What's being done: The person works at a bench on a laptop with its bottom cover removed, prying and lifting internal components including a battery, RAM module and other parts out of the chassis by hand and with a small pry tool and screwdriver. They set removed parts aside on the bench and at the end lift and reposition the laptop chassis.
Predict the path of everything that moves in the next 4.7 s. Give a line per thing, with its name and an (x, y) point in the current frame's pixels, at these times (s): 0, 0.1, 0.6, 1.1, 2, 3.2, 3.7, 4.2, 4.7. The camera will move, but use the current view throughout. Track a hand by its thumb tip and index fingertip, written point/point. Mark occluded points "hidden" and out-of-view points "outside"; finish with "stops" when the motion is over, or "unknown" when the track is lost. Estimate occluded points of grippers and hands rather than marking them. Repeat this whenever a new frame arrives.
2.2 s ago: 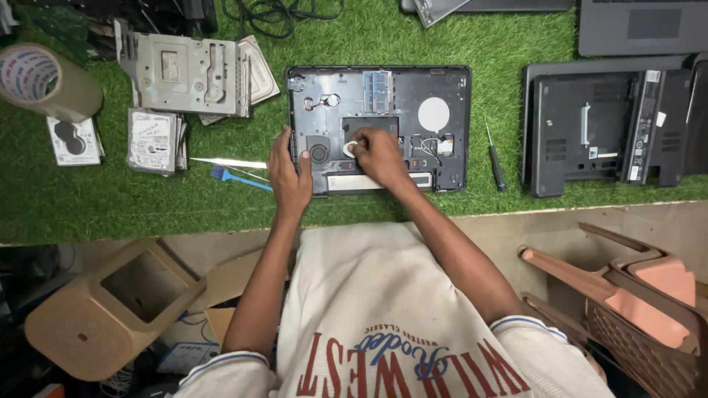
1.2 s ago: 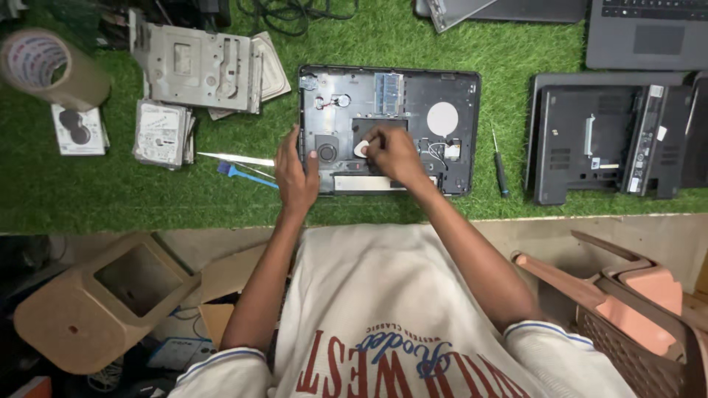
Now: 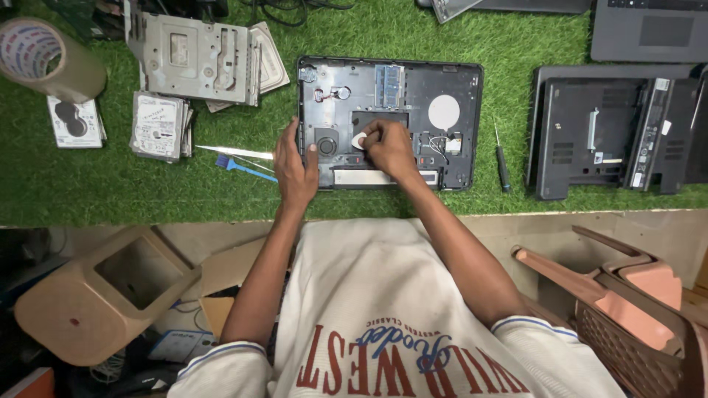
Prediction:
white plastic pry pick: (360, 140) (358, 140) (353, 144) (355, 145) (360, 141) (357, 129) (359, 127) (357, 128) (363, 173)
left hand: (312, 145)/(294, 121) (312, 145)/(294, 121) (309, 150)/(290, 126) (311, 156)/(292, 130) (314, 149)/(297, 123) (338, 139)/(301, 90) (341, 145)/(306, 93) (339, 146)/(308, 93) (365, 181)/(367, 167)
right hand: (363, 140)/(366, 137) (362, 140)/(363, 137) (357, 142)/(361, 140) (357, 144)/(363, 140) (366, 135)/(363, 134) (362, 127)/(363, 126) (365, 126)/(365, 125) (361, 124)/(362, 122) (371, 172)/(367, 165)

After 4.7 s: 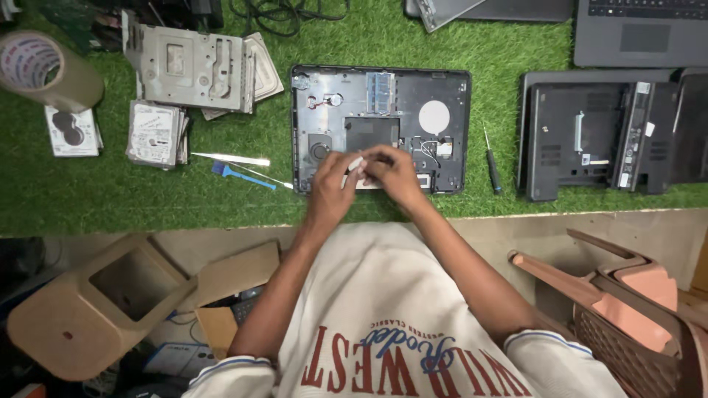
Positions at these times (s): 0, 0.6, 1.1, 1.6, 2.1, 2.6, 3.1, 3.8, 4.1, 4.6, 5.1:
white plastic pry pick: (356, 164) (277, 153) (282, 148) (285, 150) (285, 147) (285, 148) (277, 148) stops
black-handled screwdriver: (491, 160) (497, 171) (534, 202) (531, 208) (509, 216) (502, 216) (490, 206) (485, 206) (495, 206) (499, 208) (500, 214)
left hand: (358, 170)/(359, 155) (274, 157)/(269, 146) (281, 146)/(274, 137) (287, 150)/(281, 142) (287, 148)/(281, 139) (287, 149)/(281, 140) (279, 149)/(273, 138) stops
right hand: (365, 163)/(361, 157) (496, 197)/(508, 188) (539, 206)/(551, 202) (526, 202)/(538, 206) (508, 214)/(518, 217) (501, 212)/(514, 213) (484, 201)/(499, 202) (482, 214)/(491, 200) (488, 205)/(506, 207) (490, 210)/(511, 208) (501, 227)/(513, 209)

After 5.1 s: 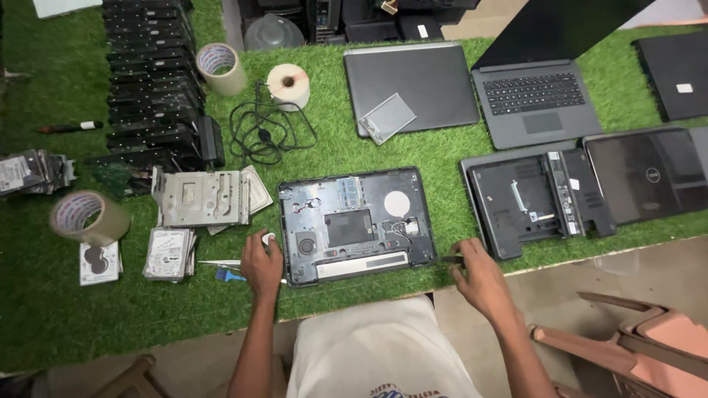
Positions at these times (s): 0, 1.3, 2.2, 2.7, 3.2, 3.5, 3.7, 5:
black-handled screwdriver: (451, 260) (449, 253) (442, 250) (450, 254) (464, 263) (440, 256) (347, 258) (306, 270)
left hand: (272, 238)/(264, 231) (271, 235)/(265, 228) (271, 233)/(265, 226) (254, 189)/(229, 173) unknown
right hand: (451, 269)/(455, 251) (441, 255)/(456, 252) (442, 255)/(453, 249) (449, 257)/(458, 250) (460, 265)/(471, 258) (429, 260)/(440, 252) (344, 266)/(350, 253) (306, 275)/(309, 261)

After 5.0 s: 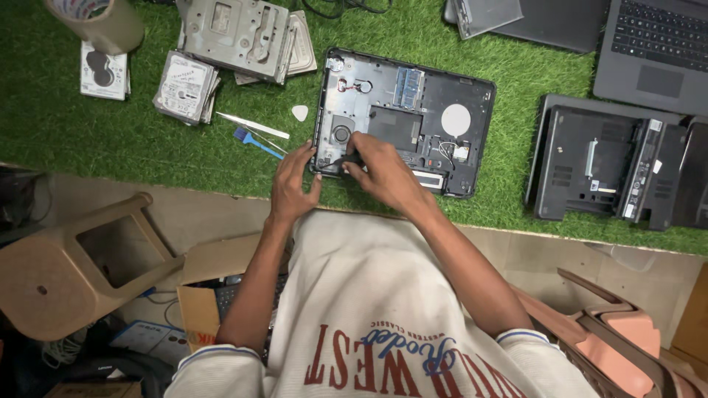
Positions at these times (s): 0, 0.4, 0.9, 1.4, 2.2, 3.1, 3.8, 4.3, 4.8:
left hand: (316, 175)/(312, 149) (315, 182)/(305, 156) (322, 195)/(309, 163) (303, 183)/(298, 158) (308, 180)/(295, 148) (308, 183)/(305, 161) (309, 187)/(305, 167) (307, 184)/(302, 158) (306, 187)/(302, 165)
right hand: (345, 167)/(354, 151) (316, 186)/(300, 163) (300, 185)/(290, 168) (302, 191)/(292, 170) (302, 189)/(286, 155) (307, 186)/(301, 164) (305, 194)/(294, 177) (302, 203)/(284, 178) (296, 203)/(281, 181)

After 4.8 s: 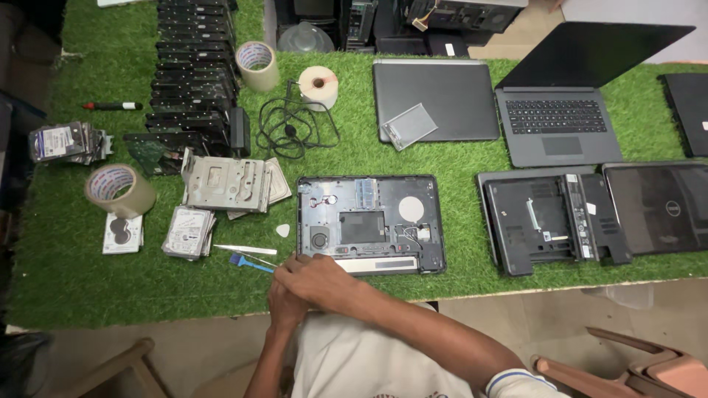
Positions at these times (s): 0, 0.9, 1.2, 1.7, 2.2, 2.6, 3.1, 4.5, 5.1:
right hand: (299, 289)/(286, 273) (298, 282)/(296, 272) (298, 281)/(297, 269) (298, 281)/(297, 268) (298, 294)/(286, 282) (303, 286)/(294, 269) (305, 287)/(292, 269) (302, 285)/(294, 267) (303, 277)/(301, 263)

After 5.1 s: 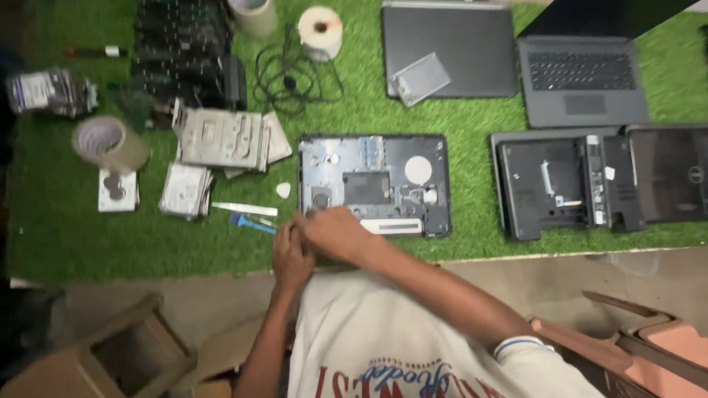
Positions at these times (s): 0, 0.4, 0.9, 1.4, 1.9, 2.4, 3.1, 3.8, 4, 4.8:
black-handled screwdriver: hidden (316, 216) (398, 200) (487, 228) (471, 220) (459, 214) (460, 211) (466, 207) stops
left hand: (311, 241)/(301, 223) (315, 239)/(303, 228) (313, 234)/(306, 227) (312, 225)/(306, 219) (311, 225)/(304, 218) (307, 227)/(300, 219) (307, 224)/(300, 215) (305, 217)/(297, 209) stops
right hand: (305, 235)/(303, 221) (322, 218)/(322, 206) (396, 202)/(403, 191) (486, 230)/(497, 228) (465, 221)/(480, 219) (453, 205)/(470, 209) (453, 213)/(468, 204) (466, 208)/(473, 198) (464, 206)/(478, 201) (469, 206)/(471, 192)

